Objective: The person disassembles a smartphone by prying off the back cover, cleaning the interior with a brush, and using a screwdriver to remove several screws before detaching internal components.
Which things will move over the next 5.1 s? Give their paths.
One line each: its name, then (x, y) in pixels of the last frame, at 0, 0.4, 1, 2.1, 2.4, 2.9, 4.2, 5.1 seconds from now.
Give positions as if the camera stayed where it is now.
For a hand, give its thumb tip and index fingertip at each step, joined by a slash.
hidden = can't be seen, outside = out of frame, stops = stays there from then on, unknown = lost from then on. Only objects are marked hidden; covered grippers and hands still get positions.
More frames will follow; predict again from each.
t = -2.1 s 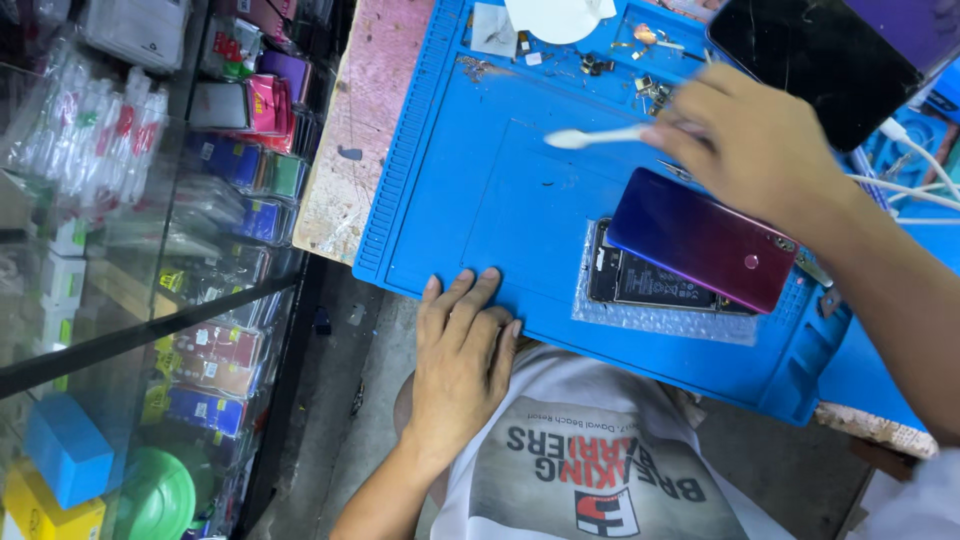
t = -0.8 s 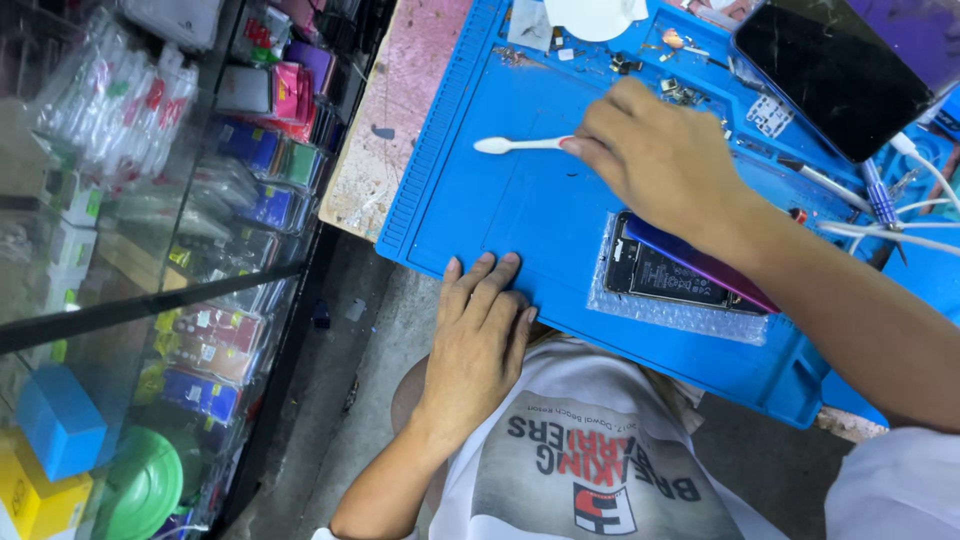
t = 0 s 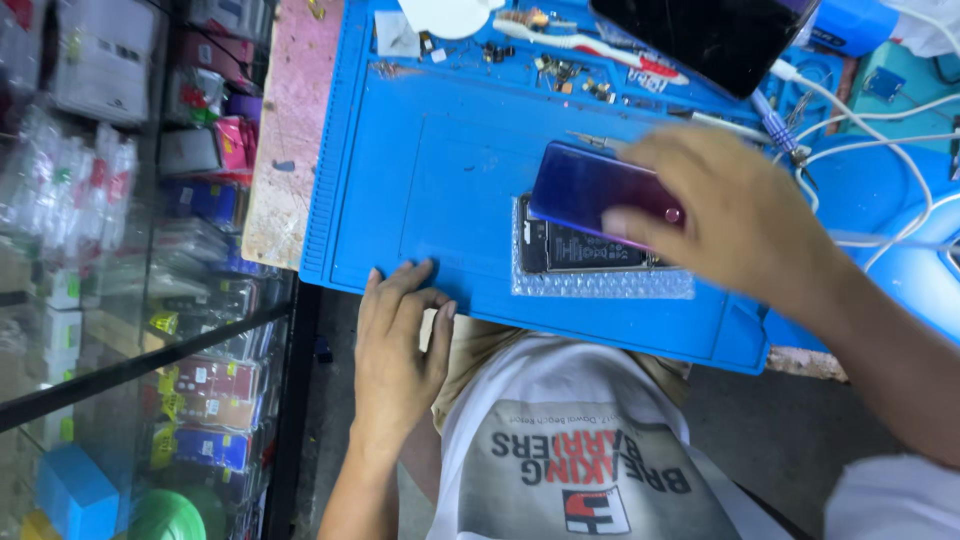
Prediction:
blue-magenta phone back cover: (618, 197) (636, 211) (618, 247) (568, 239) (558, 236) (560, 242) (572, 273) (565, 258)
silver screwdriver with red cap: (615, 145) (615, 145) (615, 145) (714, 174) (855, 272) (799, 284) (869, 308) (762, 228)
opened black smartphone body: (600, 245) (600, 245) (600, 245) (600, 245) (600, 245) (600, 245) (600, 245) (605, 264)
left hand: (451, 307)/(441, 299) (522, 288)/(514, 277) (561, 285)/(555, 276) (631, 339)/(627, 323) (628, 339)/(624, 322) (630, 329)/(626, 313) (623, 116)/(615, 109) (622, 320)/(630, 303)
right hand: (621, 229)/(636, 157) (685, 276)/(690, 219) (750, 231)/(751, 200) (731, 183)/(740, 173) (807, 262)/(819, 240) (756, 289)/(791, 268) (798, 290)/(856, 282) (705, 227)/(747, 216)

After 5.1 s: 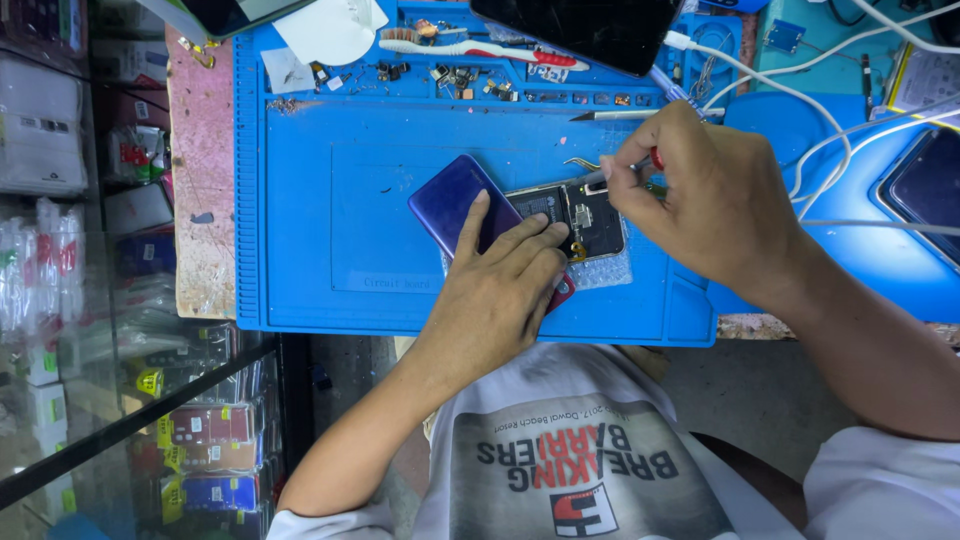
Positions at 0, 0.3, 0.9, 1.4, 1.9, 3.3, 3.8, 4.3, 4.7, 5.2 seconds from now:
silver screwdriver with red cap: (622, 170) (620, 172) (630, 210) (626, 210) hidden (618, 219) (636, 214) (676, 234) (681, 241) (679, 232)
left hand: (552, 283)/(556, 264) (555, 286)/(560, 266) (557, 325)/(566, 304) (557, 324)/(564, 304) (511, 304)/(509, 289) (560, 233)/(558, 215) (565, 225)/(560, 212) (571, 220)/(560, 215) (571, 212)/(557, 206) (576, 207)/(564, 199)
right hand: (608, 172)/(644, 151) (606, 179)/(634, 157) (620, 222)/(650, 196) (619, 217)/(650, 197) (592, 259)/(586, 181) (616, 237)/(625, 216) (632, 226)/(656, 199) (659, 244)/(688, 213) (667, 249)/(695, 224) (678, 248)/(700, 221)

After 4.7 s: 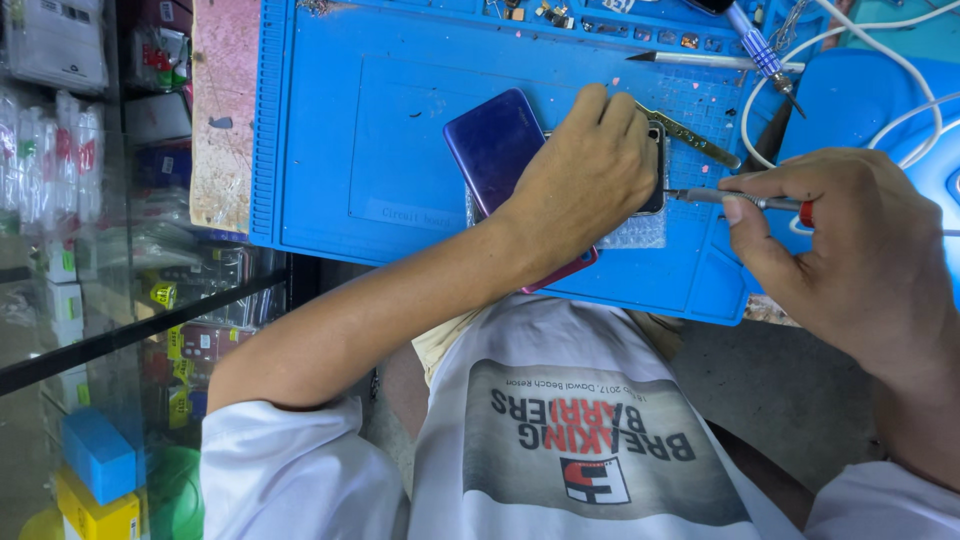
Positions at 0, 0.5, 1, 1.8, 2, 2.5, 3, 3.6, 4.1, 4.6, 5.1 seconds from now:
blue-magenta phone back cover: (518, 189) (518, 189) (518, 189) (518, 189) (518, 189) (513, 185) (498, 149) (505, 155) (509, 156) (512, 162) (516, 161)
silver screwdriver with red cap: (741, 201) (738, 193) (740, 191) (752, 176) (765, 178) (690, 211) (680, 222) (702, 196) (709, 188) (714, 181) (722, 175)
opened black smartphone body: (570, 174) (573, 174) (571, 172) (592, 169) (592, 169) (566, 183) (566, 184) (567, 180) (563, 173) (571, 180) (573, 177)
left hand: (618, 164)/(603, 156) (624, 160)/(612, 150) (626, 158)/(613, 146) (271, 151)/(269, 142) (270, 151)/(273, 139) (612, 285)/(622, 211) (593, 239)/(599, 193) (590, 251)/(606, 220) (593, 255)/(604, 227) stops
right hand: (723, 209)/(761, 181) (734, 211)/(764, 182) (736, 206)/(773, 173) (706, 198)/(729, 186) (719, 195)/(746, 178) (684, 227)/(718, 208) (677, 231)/(706, 218) (689, 202)/(738, 174) (625, 222)/(638, 187) (728, 169)/(760, 154) (743, 159)/(770, 155)

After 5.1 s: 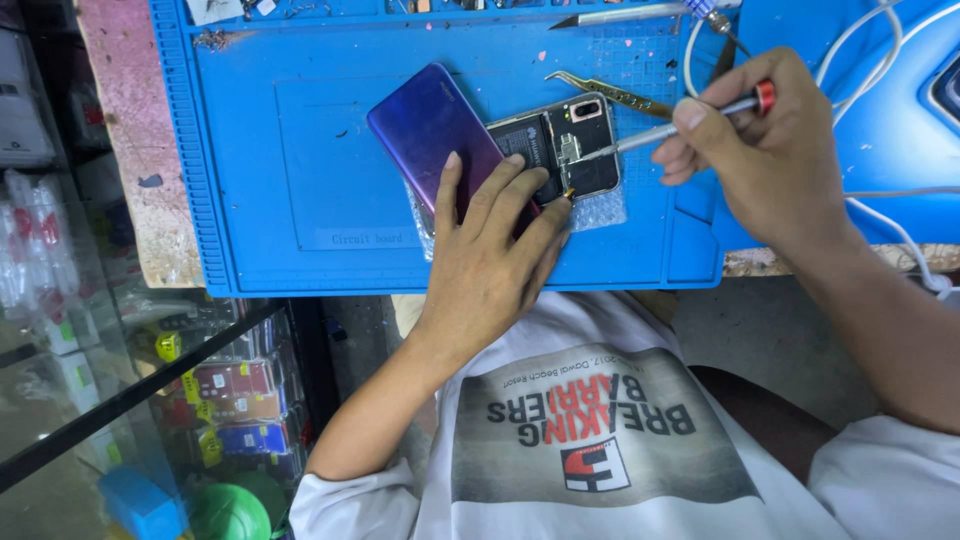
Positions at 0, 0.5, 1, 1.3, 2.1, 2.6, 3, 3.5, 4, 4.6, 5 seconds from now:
blue-magenta phone back cover: (453, 156) (462, 166) (487, 172) (497, 175) (478, 184) (475, 182) (477, 179) (481, 158) (482, 166) (459, 166) (466, 168)
silver screwdriver with red cap: (672, 129) (587, 82) (614, 54) (679, 53) (598, 83) hidden hidden hidden (578, 52) (597, 71) (619, 71)
left hand: (562, 239)/(563, 205) (571, 259)/(575, 211) (575, 267)/(539, 198) (564, 274)/(533, 187) (589, 271)/(546, 173) (585, 267)/(545, 175) (584, 258)/(550, 167) (590, 238)/(558, 147) (588, 253)/(546, 156) (516, 134)/(507, 119) (281, 178)/(270, 187)
right hand: (689, 109)/(718, 98) (594, 144)/(604, 126) (655, 77)/(655, 39) (692, 72)/(707, 35) (572, 99)/(607, 46) (547, 112)/(541, 50) (553, 85)/(547, 22) (568, 64)/outside (574, 67)/(566, 12) (585, 85)/(618, 26) (604, 85)/(638, 48)

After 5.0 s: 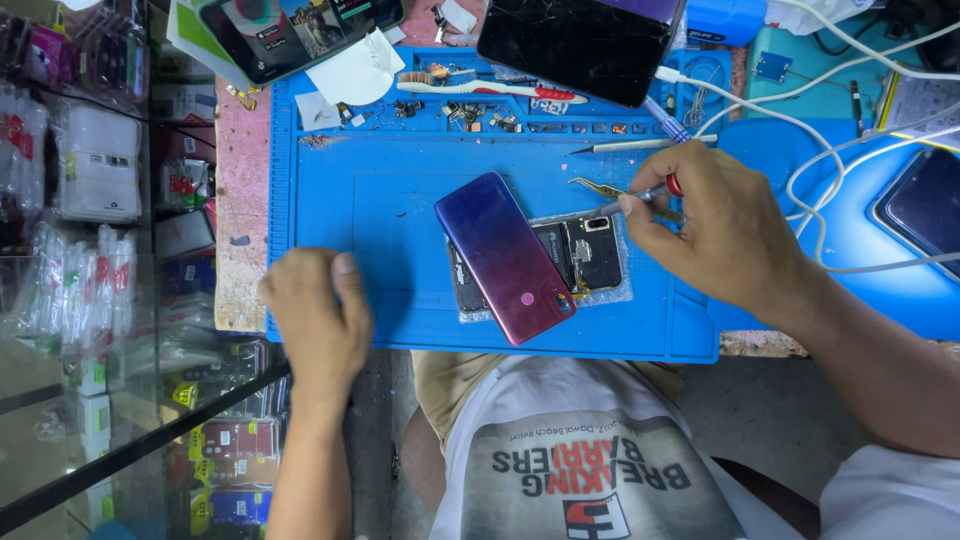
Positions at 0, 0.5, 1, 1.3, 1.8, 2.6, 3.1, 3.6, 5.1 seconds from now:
blue-magenta phone back cover: (504, 258) (504, 258) (504, 258) (503, 252) (492, 263) (483, 262) (483, 250) (486, 243) (498, 258)
silver screwdriver with red cap: (636, 199) (604, 208) (591, 209) (583, 209) (596, 210) (617, 211) (628, 205) (611, 203) (615, 215)
opened black smartphone body: (540, 260) (540, 260) (540, 260) (539, 258) (527, 270) (517, 267) (521, 266) stops
left hand: (351, 257)/(340, 263) (283, 276)/(279, 265) (466, 292)/(449, 252) (555, 291)/(539, 248) (549, 254)/(548, 229) (558, 250)/(550, 222) (558, 299)/(565, 281) (566, 303)/(568, 284) (567, 236)/(572, 213)
right hand: (623, 209)/(651, 185) (595, 232)/(601, 204) (567, 217)/(553, 177) (593, 213)/(582, 164) (585, 213)/(590, 189) (615, 215)/(647, 192) (618, 210)/(647, 186) (613, 213)/(627, 185) (624, 222)/(623, 187)

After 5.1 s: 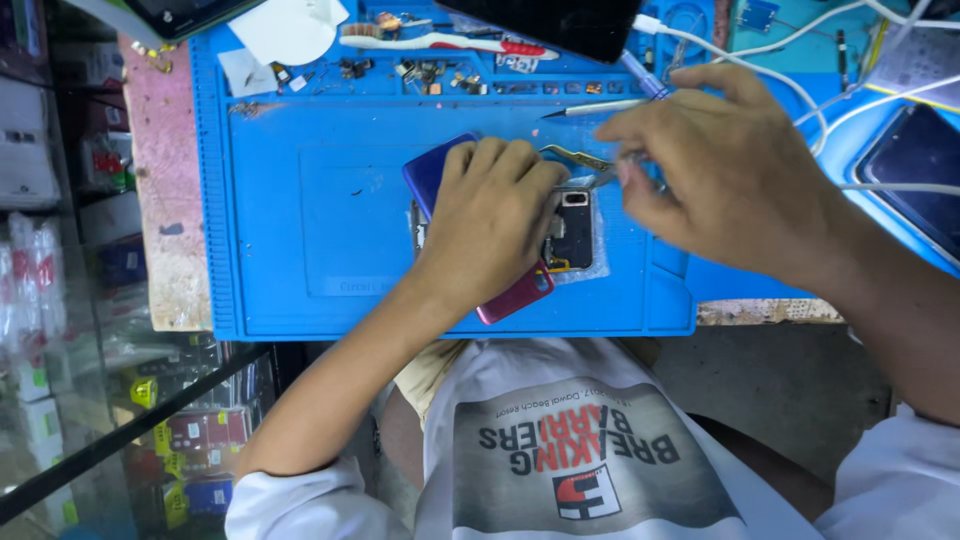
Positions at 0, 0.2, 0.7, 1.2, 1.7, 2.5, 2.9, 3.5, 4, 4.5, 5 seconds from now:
blue-magenta phone back cover: (477, 226) (473, 227) (471, 225) (472, 226) (472, 226) (460, 217) (469, 202) (465, 209) (465, 207) (459, 191) (450, 192)
silver screwdriver with red cap: (605, 174) (612, 171) (629, 175) (624, 198) (607, 207) (608, 200) (606, 197) (617, 206) (626, 213) (615, 228) (585, 220)
left hand: (551, 200)/(556, 174) (563, 202)/(570, 175) (550, 196)/(544, 181) (275, 242)/(278, 231) (254, 253)/(255, 236) (560, 227)/(567, 199) (561, 217)/(565, 191) (551, 226)/(570, 192) (559, 256)/(548, 206) (547, 272)/(543, 226) (546, 267)/(538, 226)
right hand: (614, 181)/(614, 141) (612, 188)/(620, 151) (628, 191)/(668, 169) (610, 209)/(648, 190) (598, 206)/(603, 184) (605, 211)/(603, 179) (615, 213)/(619, 173) (626, 226)/(644, 202) (618, 227)/(648, 202) (610, 246)/(636, 227) (591, 245)/(598, 212)

